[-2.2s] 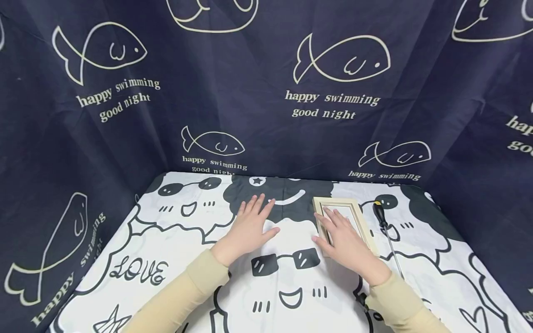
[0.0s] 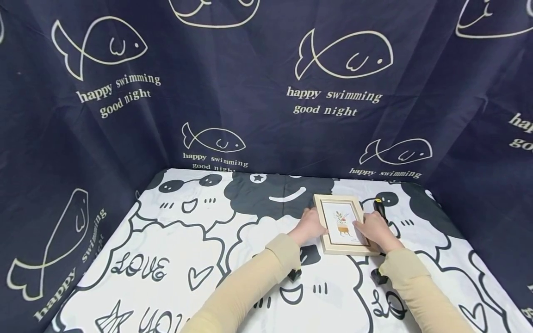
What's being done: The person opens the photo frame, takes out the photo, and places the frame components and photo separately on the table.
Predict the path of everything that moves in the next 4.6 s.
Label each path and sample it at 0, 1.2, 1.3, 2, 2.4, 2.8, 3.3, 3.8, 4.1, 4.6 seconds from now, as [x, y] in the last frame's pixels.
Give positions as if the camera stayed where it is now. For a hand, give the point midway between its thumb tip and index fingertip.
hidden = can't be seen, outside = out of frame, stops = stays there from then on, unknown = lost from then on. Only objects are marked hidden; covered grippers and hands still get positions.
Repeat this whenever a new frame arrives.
wooden photo frame: [344, 224] [345, 221] [345, 220] [343, 218] [340, 215] [336, 212] [330, 209] [324, 209] stops
left hand: [330, 224] [331, 225] [330, 225] [329, 223] [322, 226] [324, 207] [331, 185] [339, 180] [329, 178] [328, 181]
right hand: [365, 222] [372, 215] [372, 215] [372, 208] [369, 205] [362, 201] [351, 198] [339, 197] [332, 197] [335, 194]

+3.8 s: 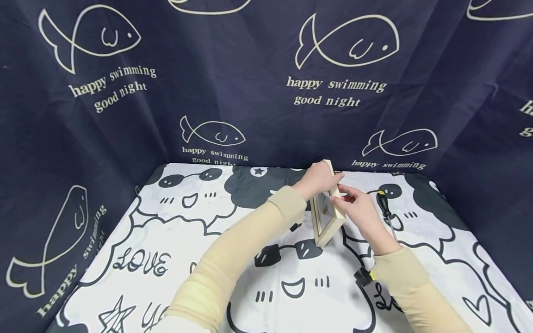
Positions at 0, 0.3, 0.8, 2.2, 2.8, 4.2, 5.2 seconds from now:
wooden photo frame: [326, 206] [323, 206] [323, 205] [320, 201] [318, 203] [306, 206] [295, 212]
left hand: [342, 174] [331, 172] [330, 175] [330, 172] [325, 172] [300, 175] [282, 186]
right hand: [341, 191] [335, 191] [337, 188] [317, 208] [319, 213] [324, 215] [323, 215]

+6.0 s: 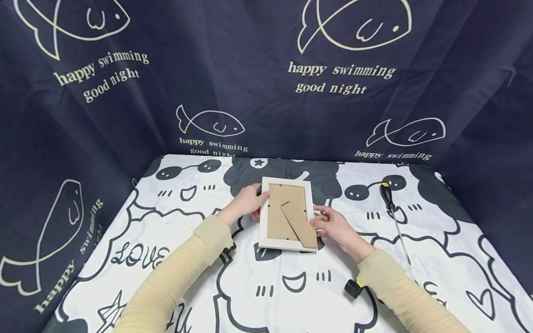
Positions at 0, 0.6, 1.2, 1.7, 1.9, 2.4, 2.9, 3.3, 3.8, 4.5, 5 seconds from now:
left hand: [272, 189] [271, 193] [270, 196] [269, 201] [269, 202] [270, 202] [267, 200] [266, 206] [266, 222] [272, 236] [270, 239]
right hand: [318, 215] [316, 216] [316, 216] [316, 217] [316, 217] [316, 217] [317, 216] [319, 210] [315, 190] [306, 188] [305, 190]

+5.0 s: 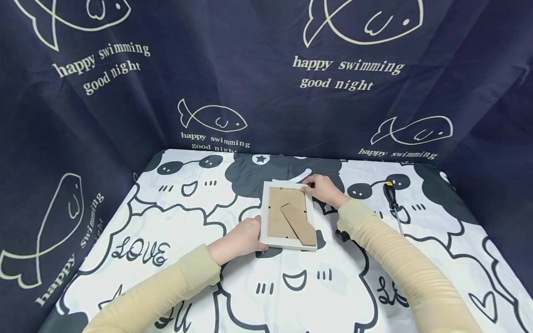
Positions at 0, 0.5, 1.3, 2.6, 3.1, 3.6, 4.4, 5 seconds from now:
left hand: [271, 237] [272, 235] [270, 234] [263, 225] [262, 223] [263, 220] [259, 211] [258, 209]
right hand: [308, 188] [308, 188] [312, 187] [323, 196] [326, 199] [330, 202] [330, 208] [331, 210]

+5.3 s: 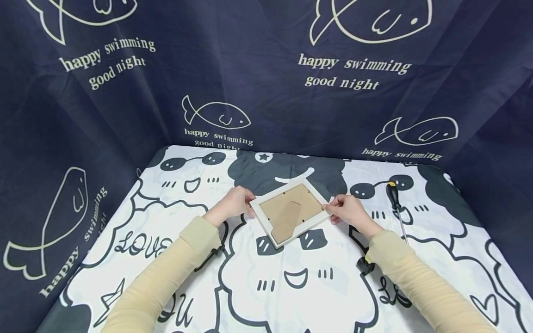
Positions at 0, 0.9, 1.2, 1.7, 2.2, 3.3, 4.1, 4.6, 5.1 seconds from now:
black and yellow screwdriver: [399, 212] [399, 212] [399, 212] [399, 212] [399, 212] [397, 202] [412, 205] [418, 205] [419, 202]
right hand: [333, 210] [336, 208] [351, 195] [380, 178] [393, 178] [400, 188] [403, 176] [411, 165] [413, 159]

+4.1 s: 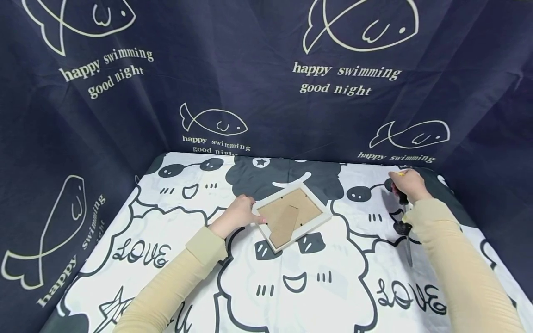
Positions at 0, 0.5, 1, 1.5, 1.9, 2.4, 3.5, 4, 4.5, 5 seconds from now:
black and yellow screwdriver: [404, 205] [408, 205] [407, 201] [404, 190] [402, 179] [399, 177] [367, 189] [347, 196] [338, 199] [330, 199]
right hand: [397, 179] [404, 168] [406, 162] [414, 144] [435, 138] [452, 148] [423, 180] [399, 189] [385, 193] [375, 193]

